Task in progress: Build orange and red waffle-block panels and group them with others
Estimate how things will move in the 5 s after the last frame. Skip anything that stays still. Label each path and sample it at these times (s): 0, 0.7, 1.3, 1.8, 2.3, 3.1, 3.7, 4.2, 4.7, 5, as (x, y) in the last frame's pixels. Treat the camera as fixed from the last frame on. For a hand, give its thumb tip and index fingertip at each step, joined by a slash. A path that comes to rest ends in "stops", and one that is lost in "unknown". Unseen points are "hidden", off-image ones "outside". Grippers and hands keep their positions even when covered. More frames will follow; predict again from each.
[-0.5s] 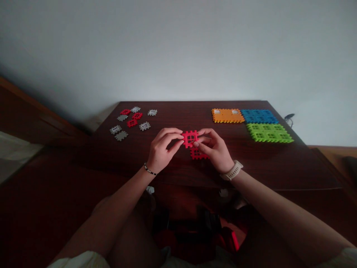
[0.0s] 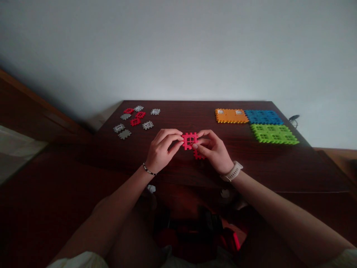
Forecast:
red square waffle block: (190, 141) (182, 141) (158, 118) (169, 128) (188, 149) (190, 151) stops
left hand: (181, 141)/(183, 141) (173, 141)/(174, 141) (158, 127)/(168, 126) (165, 132)/(165, 131) (179, 146)/(181, 147) (182, 148)/(184, 149) stops
right hand: (193, 145)/(198, 137) (206, 135)/(209, 138) (208, 139)/(209, 142) (207, 139)/(208, 142) (209, 139)/(210, 142) (213, 147)/(214, 147) (219, 148)/(218, 148) (216, 150)/(216, 150) (204, 159)/(197, 156) (201, 160)/(195, 156)

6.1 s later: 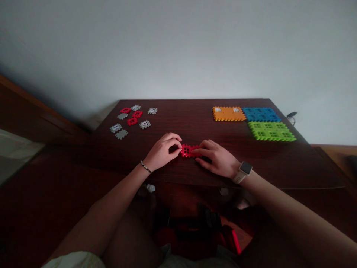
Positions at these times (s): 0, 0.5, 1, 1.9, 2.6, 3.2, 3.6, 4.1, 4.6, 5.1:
right hand: (197, 159)/(190, 154) (197, 159)/(190, 154) (197, 158)/(190, 154) (200, 157)/(196, 155) (200, 157)/(197, 157) (199, 156)/(197, 158) (199, 156)/(197, 158) (199, 156)/(197, 158) (199, 156)/(192, 152) (199, 157)/(188, 153)

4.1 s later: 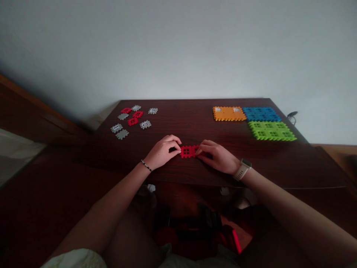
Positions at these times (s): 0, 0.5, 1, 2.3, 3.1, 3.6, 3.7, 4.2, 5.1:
red square waffle block: (133, 121) (133, 121) (133, 121) (133, 121) (133, 122) (134, 124) (134, 124) (140, 117) (172, 128)
left hand: (180, 150)/(180, 153) (180, 150)/(180, 153) (180, 150)/(180, 153) (148, 125)/(148, 121) (138, 127)/(131, 119) (137, 127)/(129, 120) (136, 127)/(129, 120) (143, 123)/(136, 111) (171, 134)/(171, 119)
right hand: (199, 156)/(197, 158) (199, 156)/(192, 152) stops

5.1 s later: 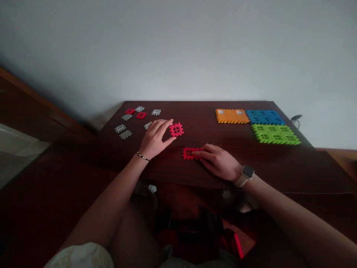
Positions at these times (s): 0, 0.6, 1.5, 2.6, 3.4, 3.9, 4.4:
red square waffle block: (176, 130) (190, 142) (196, 154) (190, 159) (190, 160) (190, 160) (189, 157)
left hand: (174, 136)/(175, 120) (188, 150)/(190, 129) (193, 163)/(196, 138) (177, 157)/(179, 156) (180, 157)/(181, 158) stops
right hand: (201, 160)/(192, 155) (207, 147)/(205, 147) (209, 155)/(205, 153) (207, 159)/(205, 158) (205, 160)/(204, 159) (204, 160)/(202, 159) (203, 156)/(202, 156)

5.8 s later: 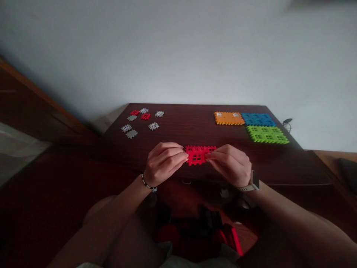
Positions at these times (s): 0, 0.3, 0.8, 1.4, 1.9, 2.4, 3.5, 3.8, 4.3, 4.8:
red square waffle block: (197, 158) (195, 154) (193, 156) (191, 162) stops
left hand: (185, 157)/(189, 157) (185, 154)/(187, 153) (185, 155)/(185, 157) (182, 159)/(183, 161) (183, 159)/(183, 161) (183, 159)/(184, 161) (184, 157)/(185, 156) (189, 169)/(191, 144) (188, 168)/(191, 145) (188, 167)/(191, 147)
right hand: (208, 160)/(204, 159) (206, 157)/(203, 156) (201, 158)/(201, 159) (198, 164)/(198, 164) (198, 162)/(198, 163) (198, 162)/(197, 163) (200, 158)/(198, 157) (195, 164)/(192, 146) (195, 166)/(191, 149) (195, 165)/(191, 151)

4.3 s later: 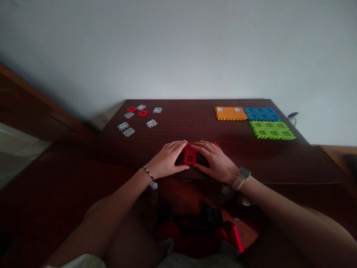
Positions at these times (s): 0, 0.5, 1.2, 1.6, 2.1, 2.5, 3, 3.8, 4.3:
left hand: (188, 167)/(190, 143) (187, 166)/(190, 144) (187, 165)/(190, 145) (188, 164)/(190, 147) (189, 165)/(191, 153) (191, 161)/(191, 151) (193, 157)/(194, 151) stops
right hand: (195, 164)/(190, 147) (195, 164)/(191, 149) (195, 164)/(190, 151) (197, 161)/(192, 151) (196, 162)/(192, 153) (199, 157)/(195, 150) (202, 156)/(196, 150) stops

